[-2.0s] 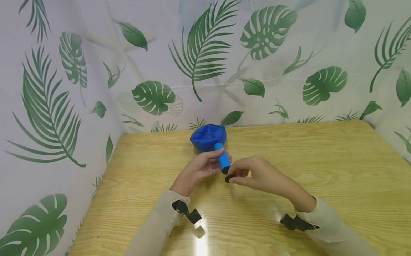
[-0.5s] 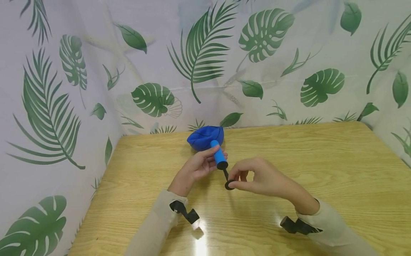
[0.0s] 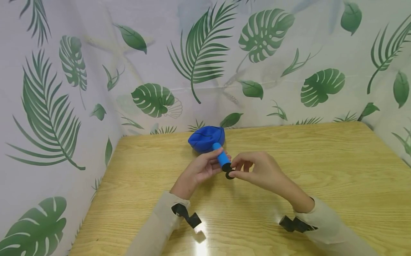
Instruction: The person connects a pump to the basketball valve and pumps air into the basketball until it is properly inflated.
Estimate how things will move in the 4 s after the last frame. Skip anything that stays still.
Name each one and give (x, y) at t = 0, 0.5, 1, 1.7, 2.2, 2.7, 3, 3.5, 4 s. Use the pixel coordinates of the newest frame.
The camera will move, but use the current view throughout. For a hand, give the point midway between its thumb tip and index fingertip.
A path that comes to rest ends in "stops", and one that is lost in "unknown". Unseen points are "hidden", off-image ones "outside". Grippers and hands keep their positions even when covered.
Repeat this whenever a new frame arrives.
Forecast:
right hand: (235, 169) (233, 172) (233, 174) (234, 191) (236, 195) (234, 187) (234, 182) (234, 178) (234, 173)

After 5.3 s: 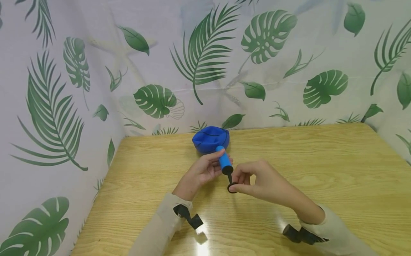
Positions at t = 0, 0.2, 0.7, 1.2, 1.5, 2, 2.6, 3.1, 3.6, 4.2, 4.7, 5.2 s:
right hand: (236, 184) (237, 189) (239, 197) (240, 193) (239, 185) (238, 178) (237, 174) (233, 176) (233, 177) (232, 189) (234, 200) (235, 194)

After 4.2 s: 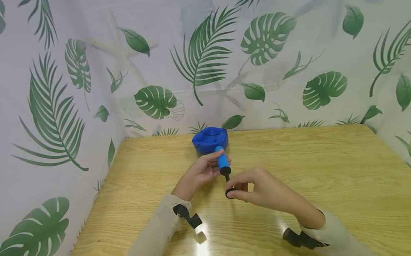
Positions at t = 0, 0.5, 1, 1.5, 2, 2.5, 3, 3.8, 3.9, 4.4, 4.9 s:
deflated blue basketball: (210, 140) (210, 140) (210, 140) (207, 139) (207, 139) (206, 138) (206, 138) (202, 136) (202, 136) (205, 137) (206, 138)
blue hand pump with black plunger: (223, 162) (222, 162) (223, 162) (221, 158) (222, 159) (219, 159) (217, 160) (208, 156) (208, 156) (211, 158) (213, 159)
left hand: (228, 150) (228, 150) (228, 150) (225, 147) (227, 149) (225, 148) (224, 150) (215, 145) (214, 144) (218, 147) (221, 148)
right hand: (232, 189) (233, 200) (234, 194) (237, 180) (234, 174) (227, 176) (225, 180) (220, 204) (220, 204) (220, 206) (222, 191)

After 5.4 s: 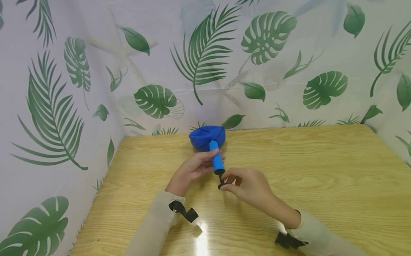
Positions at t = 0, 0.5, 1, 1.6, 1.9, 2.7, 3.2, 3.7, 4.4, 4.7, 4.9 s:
deflated blue basketball: (207, 138) (206, 138) (203, 139) (204, 137) (203, 136) (201, 136) (195, 138) stops
blue hand pump with black plunger: (217, 159) (222, 159) (226, 158) (224, 157) (218, 155) (216, 152) (216, 147) (215, 148) (207, 144) (209, 144) (211, 145)
left hand: (224, 150) (227, 149) (228, 147) (226, 147) (222, 144) (220, 142) (217, 139) (216, 139) (208, 136) (210, 137) (213, 137)
right hand: (227, 180) (236, 174) (245, 169) (243, 175) (243, 183) (241, 176) (240, 152) (236, 155) (252, 162) (252, 163) (249, 163)

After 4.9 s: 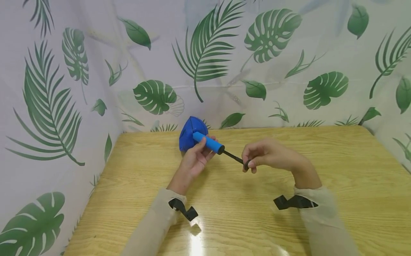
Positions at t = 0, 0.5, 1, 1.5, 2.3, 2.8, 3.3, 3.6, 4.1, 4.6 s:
blue hand pump with black plunger: (211, 144) (217, 148) (217, 149) (218, 149) (213, 145) (216, 148) (217, 149) (215, 148) (210, 145) (213, 146)
left hand: (213, 136) (219, 139) (220, 140) (219, 139) (214, 136) (218, 139) (219, 139) (217, 138) stops
right hand: (249, 162) (240, 159) (238, 158) (239, 160) (253, 163) (239, 158) (236, 159) (239, 162) (255, 167) (243, 161)

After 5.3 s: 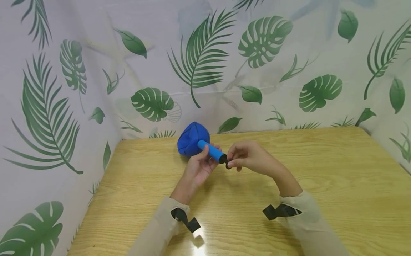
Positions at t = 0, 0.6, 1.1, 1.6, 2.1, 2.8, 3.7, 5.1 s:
blue hand pump with black plunger: (215, 153) (211, 151) (207, 149) (212, 151) (214, 152) (206, 148) (214, 151) (211, 152)
left hand: (216, 143) (213, 141) (209, 139) (214, 142) (215, 142) (208, 139) (215, 143) (214, 142)
right hand: (233, 160) (240, 164) (249, 167) (237, 159) (232, 159) (242, 162) (238, 161) (249, 180)

